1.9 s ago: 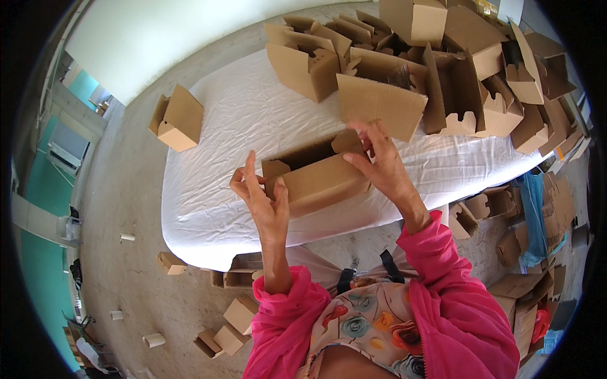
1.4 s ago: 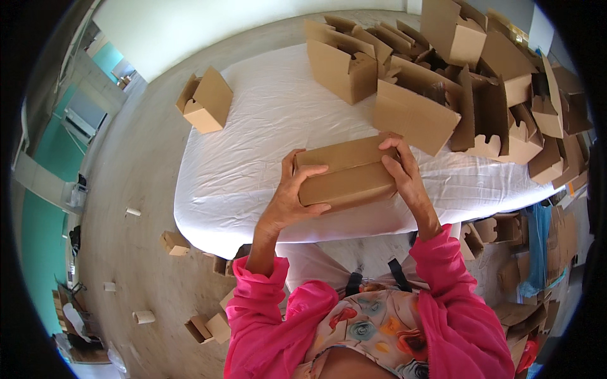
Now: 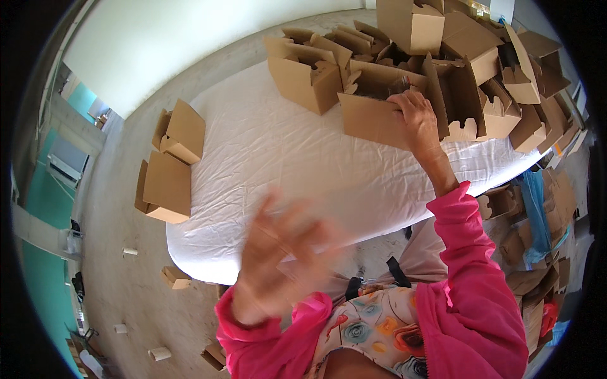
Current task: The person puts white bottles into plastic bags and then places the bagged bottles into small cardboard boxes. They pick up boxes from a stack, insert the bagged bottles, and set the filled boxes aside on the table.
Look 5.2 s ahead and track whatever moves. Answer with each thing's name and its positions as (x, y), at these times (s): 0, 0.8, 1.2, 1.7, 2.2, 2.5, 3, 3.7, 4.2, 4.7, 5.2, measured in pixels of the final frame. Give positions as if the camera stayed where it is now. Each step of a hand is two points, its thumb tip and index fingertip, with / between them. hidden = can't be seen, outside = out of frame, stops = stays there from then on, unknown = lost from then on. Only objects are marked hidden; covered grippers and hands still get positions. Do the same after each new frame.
small brown cardboard box: (455, 99) (458, 110) (452, 192) (301, 198) (316, 191) (317, 190) (318, 187) (313, 180) (318, 191) (305, 200) (315, 199)
small brown cardboard box: (381, 107) (375, 113) (375, 113) (375, 113) (375, 113) (375, 113) (373, 108) (339, 110) stops
white bottle in plastic bag: (398, 87) (398, 87) (398, 87) (398, 87) (398, 104) (398, 110) (398, 119) (416, 40) (292, 186) (299, 211) (311, 210)
left hand: (301, 252)/(320, 233) (373, 227)/(396, 220) (356, 237)/(365, 222) (293, 218)/(297, 198) (294, 221)/(289, 184) (299, 225)/(295, 188) (303, 219)/(296, 181) (308, 211)/(296, 191) (302, 224)/(289, 212) (294, 233)/(287, 228) (287, 240)/(279, 237)
right hand: (397, 112)/(392, 100) (488, 122)/(491, 120) (503, 186)/(505, 172) (322, 193)/(320, 173) (373, 84)/(373, 80) (354, 112)/(355, 107) (362, 117)/(359, 109) (391, 49)/(375, 15) (308, 195)/(286, 177) (302, 198)/(289, 186) (358, 207)/(355, 181)

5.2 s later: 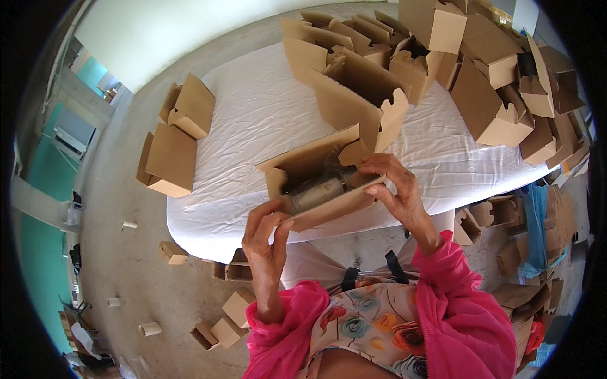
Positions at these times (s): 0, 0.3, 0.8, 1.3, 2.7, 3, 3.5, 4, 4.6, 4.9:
small brown cardboard box: (324, 180) (322, 182) (323, 186) (293, 175) (183, 111) stops
small brown cardboard box: (360, 97) (360, 97) (360, 97) (360, 97) (362, 92) (311, 107) (287, 138) (293, 146) (301, 146) (301, 148)
small brown cardboard box: (311, 51) (311, 51) (311, 51) (311, 51) (311, 51) (311, 51) (315, 62) (442, 113) (447, 125) (449, 125)
left hand: (291, 219)/(283, 215) (288, 209)/(270, 190) (296, 209)/(293, 188) (278, 218)/(257, 184) (319, 101)/(320, 94) (270, 144)/(268, 141) (269, 181)/(267, 173) (276, 182)/(274, 177) (285, 187)/(281, 182) (285, 188)/(283, 183)
right hand: (366, 194)/(366, 167) (361, 178)/(369, 139) (364, 175)/(362, 158) (375, 156)/(357, 142) (330, 195)/(330, 188) (368, 167)/(365, 166) (316, 67)/(320, 57) (466, 123)/(469, 119) (445, 106)/(437, 106) (431, 123)/(423, 116)

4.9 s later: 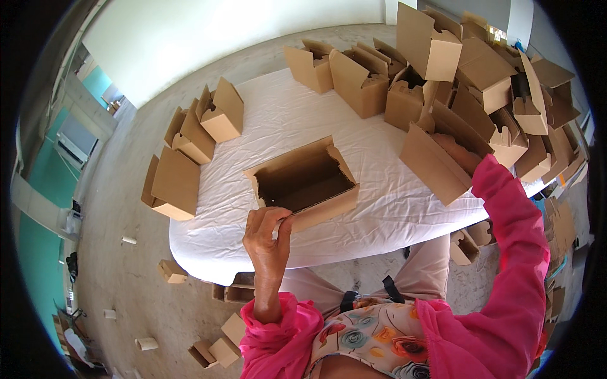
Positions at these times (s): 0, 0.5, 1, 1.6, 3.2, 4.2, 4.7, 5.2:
small brown cardboard box: (303, 185) (301, 184) (298, 185) (301, 191) (292, 200) (205, 176) (197, 177) (196, 180)
small brown cardboard box: (444, 154) (445, 158) (430, 141) (381, 154) (381, 154) (381, 154) (384, 157) (329, 172)
white bottle in plastic bag: hidden hidden (468, 108) (340, 133) hidden hidden hidden hidden
left hand: (288, 218)/(286, 214) (288, 216)/(285, 213) (287, 215)/(283, 213) (288, 217)/(285, 213) (265, 220)/(232, 197) (215, 202)/(186, 195) (213, 190)/(185, 181) (307, 199)/(299, 186)
right hand: (427, 153)/(419, 146) (432, 153)/(422, 143) (464, 137)/(452, 109) (347, 147)/(347, 89) (325, 190)/(327, 157) (369, 218)/(363, 210) (377, 197)/(377, 178) (374, 155)/(367, 142)

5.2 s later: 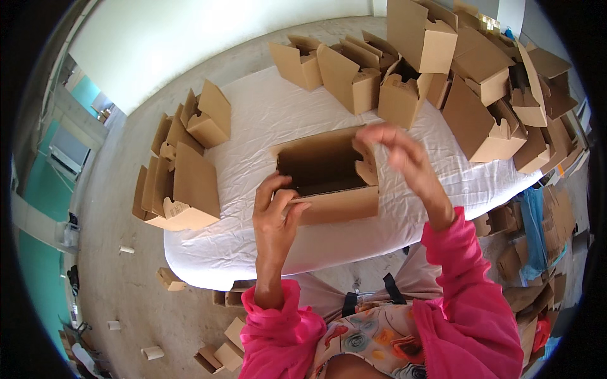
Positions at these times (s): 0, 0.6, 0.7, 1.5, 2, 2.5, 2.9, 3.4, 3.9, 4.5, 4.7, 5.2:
small brown cardboard box: (325, 177) (291, 183) (292, 182) (317, 189) (326, 195) (327, 196) (324, 198) (325, 194) (326, 207) (330, 197) (326, 198) (329, 203)
small brown cardboard box: (297, 63) (296, 63) (289, 62) (445, 138) (443, 137) (442, 149) (439, 141) (458, 130) (444, 147) stops
white bottle in plastic bag: hidden hidden hidden hidden hidden hidden hidden (464, 104) (314, 178) (327, 207) hidden hidden
left hand: (303, 205)/(294, 193) (281, 231)/(276, 223) (281, 230)/(276, 222) (299, 224)/(290, 222) (311, 230)/(305, 222) (313, 227)/(307, 222) (313, 222)/(307, 218) (312, 220)/(305, 216) (312, 223)/(306, 220) (308, 229)/(281, 209) (300, 222)/(277, 205) (291, 218)/(291, 195)
right hand: (373, 158)/(364, 143) (291, 66)/(296, 60) (289, 71)/(293, 69) (484, 164)/(476, 163) (432, 129)/(427, 122) (430, 141)/(425, 133) (428, 134)/(425, 126) (459, 106)/(448, 96) (330, 177)/(317, 166) (398, 217)/(393, 183) (367, 212)/(373, 186) (365, 204)/(368, 173)

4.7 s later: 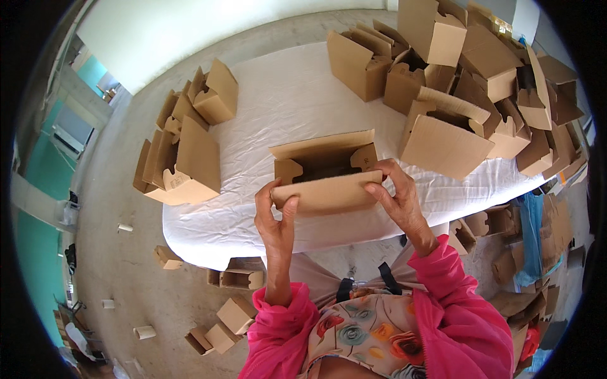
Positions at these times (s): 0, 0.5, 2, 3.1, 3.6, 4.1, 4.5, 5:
small brown cardboard box: (325, 175) (329, 181) (175, 222) stops
small brown cardboard box: (446, 135) (446, 135) (446, 135) (333, 169) (317, 174) (305, 183) (322, 169) (327, 167)
small brown cardboard box: (358, 64) (358, 64) (358, 64) (358, 64) (347, 68) (443, 116) (472, 139) (470, 142)
left hand: (298, 198)/(276, 180) (289, 195)/(291, 172) (182, 231)/(160, 239) (324, 209)/(304, 174) (309, 226)/(297, 215) (297, 233)/(284, 227) (309, 216)/(298, 209) (312, 211)/(307, 204)
right hand: (365, 192)/(372, 167) (364, 185)/(368, 155) (358, 218)/(353, 189) (378, 116)/(381, 105) (348, 66)/(351, 55) (479, 134)/(480, 124) (485, 130)/(480, 128) (460, 128)/(456, 120)

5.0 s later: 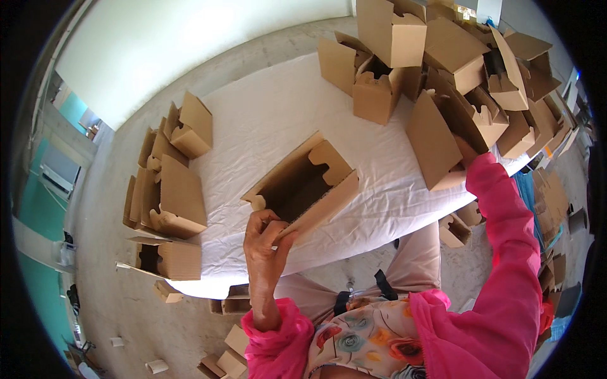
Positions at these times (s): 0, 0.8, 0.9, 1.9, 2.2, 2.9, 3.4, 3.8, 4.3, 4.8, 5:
small brown cardboard box: (303, 189) (306, 191) (308, 203) (316, 194) (315, 194) (313, 194) (310, 195) (232, 105) (216, 110) (224, 109) (224, 109)
small brown cardboard box: (446, 137) (426, 140) stops
white bottle in plastic bag: hidden (449, 74) (342, 134) (216, 101) stops
left hand: (295, 234)/(288, 228) (296, 235)/(289, 226) (300, 236)/(292, 227) (300, 233)/(288, 228) (298, 229)/(280, 216) (285, 220)/(255, 191) (262, 198)/(268, 188) (255, 187)/(251, 176) (261, 192)/(260, 181) (255, 188)/(257, 181) (254, 188)/(257, 182)
right hand: (434, 126)/(429, 119) (459, 95)/(460, 46) (346, 164)/(327, 109) (371, 202)/(368, 183) (361, 190)/(365, 158) (352, 174)/(350, 152) (351, 206)/(345, 164) (256, 111)/(261, 83) (223, 120)/(234, 94) (379, 11)/outside (385, 25)/(401, 23)

